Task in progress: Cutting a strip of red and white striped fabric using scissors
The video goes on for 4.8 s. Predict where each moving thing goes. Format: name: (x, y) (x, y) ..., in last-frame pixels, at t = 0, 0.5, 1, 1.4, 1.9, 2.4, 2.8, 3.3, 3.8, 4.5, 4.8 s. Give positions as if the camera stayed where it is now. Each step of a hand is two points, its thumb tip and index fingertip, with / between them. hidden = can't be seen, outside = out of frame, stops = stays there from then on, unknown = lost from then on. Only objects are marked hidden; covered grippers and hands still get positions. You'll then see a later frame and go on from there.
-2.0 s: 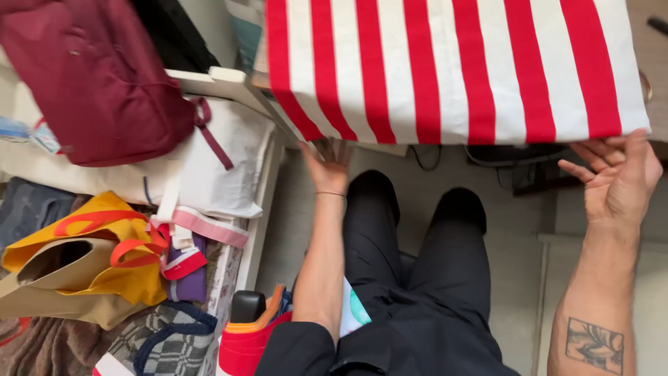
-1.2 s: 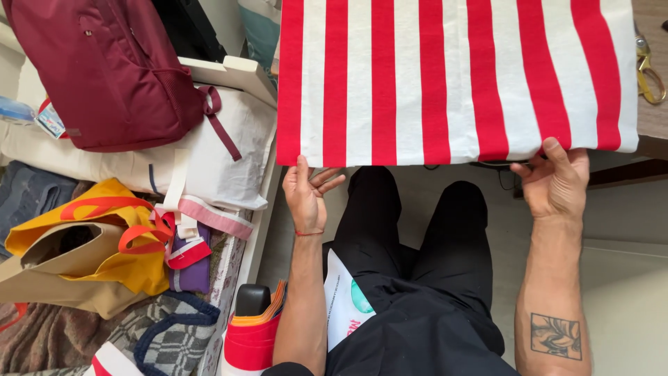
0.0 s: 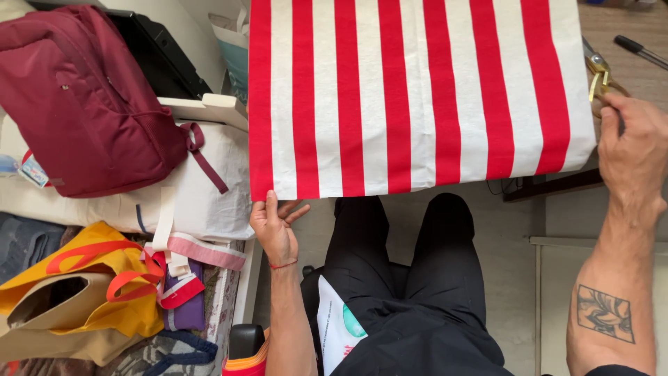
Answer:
red and white striped fabric: (415, 89) (410, 87) (414, 86) (405, 88) (481, 70) (538, 65) (522, 74) (484, 99) (474, 115) (470, 124) (471, 125)
gold-handled scissors: (598, 69) (638, 92) outside (587, 49) (664, 69) outside (439, 240) (423, 213) (416, 213) (417, 219) (417, 219)
left hand: (269, 192)/(279, 197) (285, 187)/(287, 197) (283, 186)/(284, 183) (286, 186)/(284, 181) (348, 173)/(349, 173) (387, 159)/(385, 154) (394, 147)/(396, 166) (413, 189)/(409, 200) (410, 199)/(407, 206) stops

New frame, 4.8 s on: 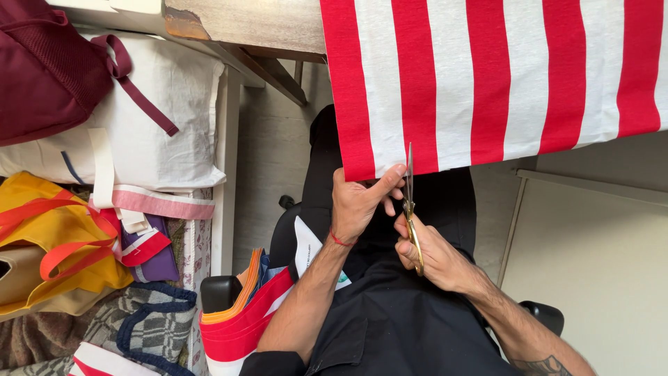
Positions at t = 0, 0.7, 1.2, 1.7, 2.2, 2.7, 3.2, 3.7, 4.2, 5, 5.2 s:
red and white striped fabric: (496, 68) (491, 69) (489, 72) (487, 71) (489, 74) (491, 69) (490, 64) (496, 54) (493, 55) stops
gold-handled scissors: (409, 210) (407, 211) (408, 204) (407, 202) (411, 199) (410, 197) (410, 196) (410, 195) (412, 188) stops
left hand: (401, 169)/(396, 179) (399, 170)/(394, 180) (400, 178)/(395, 186) (397, 178)/(393, 185) (400, 185)/(393, 193) (400, 185)/(394, 193) (394, 182)/(383, 190) (397, 156)/(375, 105) (399, 169)/(377, 113) (398, 172)/(377, 117) (400, 183)/(380, 128)
right hand: (396, 244)/(399, 243) (393, 246)/(397, 250) (404, 237)/(402, 243) (395, 239)/(397, 244) (405, 232)/(400, 236) (397, 234)/(400, 238) (397, 230)/(400, 237) (402, 229)/(397, 234) (402, 223)/(390, 224) (399, 223)/(384, 222) (407, 220)/(396, 225)

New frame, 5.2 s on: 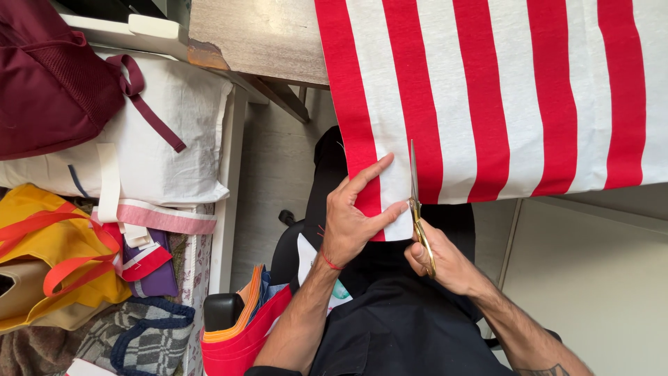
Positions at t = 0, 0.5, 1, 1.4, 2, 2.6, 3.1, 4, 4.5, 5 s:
red and white striped fabric: (495, 94) (491, 90) (491, 89) (489, 86) (487, 86) (483, 82) (486, 84) (483, 79) (480, 79) (484, 73)
gold-handled scissors: (415, 208) (412, 208) (413, 202) (411, 202) (407, 198) (404, 199) (406, 195) (404, 193) (402, 188) (403, 184)
left hand: (406, 208)/(388, 155) (402, 207)/(384, 156) (402, 214)/(387, 165) (401, 214)/(384, 166) (395, 221)/(380, 175) (393, 219)/(379, 174) (390, 222)/(381, 183) stops
right hand: (412, 244)/(400, 248) (400, 243)/(398, 247) (409, 238)/(400, 244) (400, 238)/(400, 245) (401, 234)/(391, 238) (395, 237)/(392, 240) (402, 232)/(394, 236) (403, 228)/(395, 235) (395, 224)/(393, 230) (401, 220)/(393, 225)

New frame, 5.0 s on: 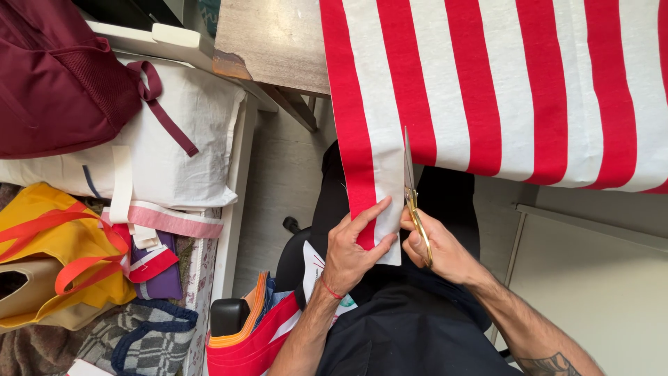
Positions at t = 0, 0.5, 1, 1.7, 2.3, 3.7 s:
red and white striped fabric: (495, 92) (492, 92) (488, 88) (490, 85) (494, 87) (496, 77)
gold-handled scissors: (411, 196) (410, 190) (408, 188) (408, 184) (410, 186) (471, 214)
left hand: (395, 236)/(387, 199) (393, 236)/(387, 200) (393, 235)/(387, 199) (391, 238)/(386, 201) (397, 245)/(385, 207) (336, 111)/(303, 64)
right hand: (409, 231)/(400, 236) (406, 226)/(400, 231) (408, 224)/(397, 232) (403, 215)/(397, 225) (408, 222)/(398, 228) (479, 262)/(472, 276)

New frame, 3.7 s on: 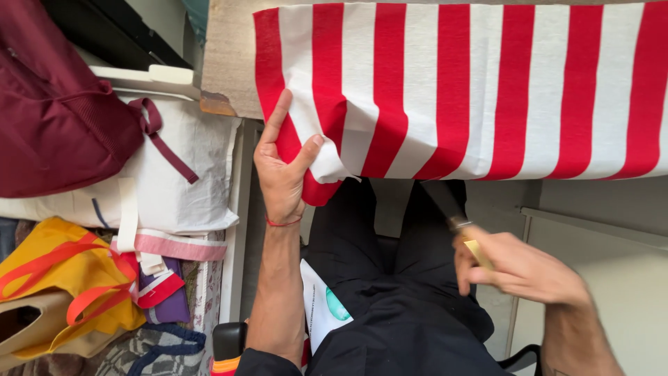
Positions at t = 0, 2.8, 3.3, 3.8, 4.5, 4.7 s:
red and white striped fabric: (470, 94) (482, 87) (499, 82) (494, 92) (442, 86) (442, 91)
gold-handled scissors: (459, 226) hidden hidden outside (387, 210) (389, 203)
left hand: (321, 135)/(287, 94) (312, 142)/(239, 103) (327, 148)/(265, 99) (344, 155)/(303, 115) (351, 171)/(305, 124) (357, 181)/(309, 135)

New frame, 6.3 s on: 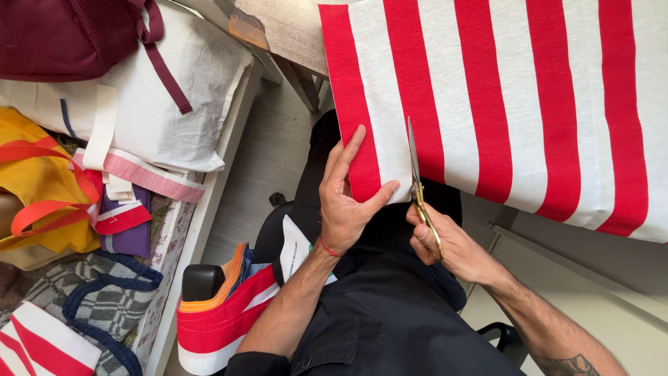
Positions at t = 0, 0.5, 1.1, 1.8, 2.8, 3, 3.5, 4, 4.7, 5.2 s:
gold-handled scissors: (417, 189) (419, 191) (418, 192) (417, 192) (418, 180) (418, 178) (415, 168) (415, 168) (416, 156) (414, 153)
left hand: (398, 184)/(360, 128) (401, 185)/(360, 128) (400, 187)/(360, 128) (399, 185)/(360, 129) (399, 192)/(359, 134) (398, 193)/(359, 134) (397, 195)/(360, 138) (398, 196)/(360, 140) stops
right hand: (417, 224)/(407, 235) (419, 228)/(407, 237) (417, 225)/(409, 238) (408, 230)/(404, 238) (412, 218)/(403, 227) (416, 214)/(404, 225) (416, 201)/(401, 214) (410, 202)/(405, 216) (414, 190)/(411, 207) (411, 184)/(407, 203)

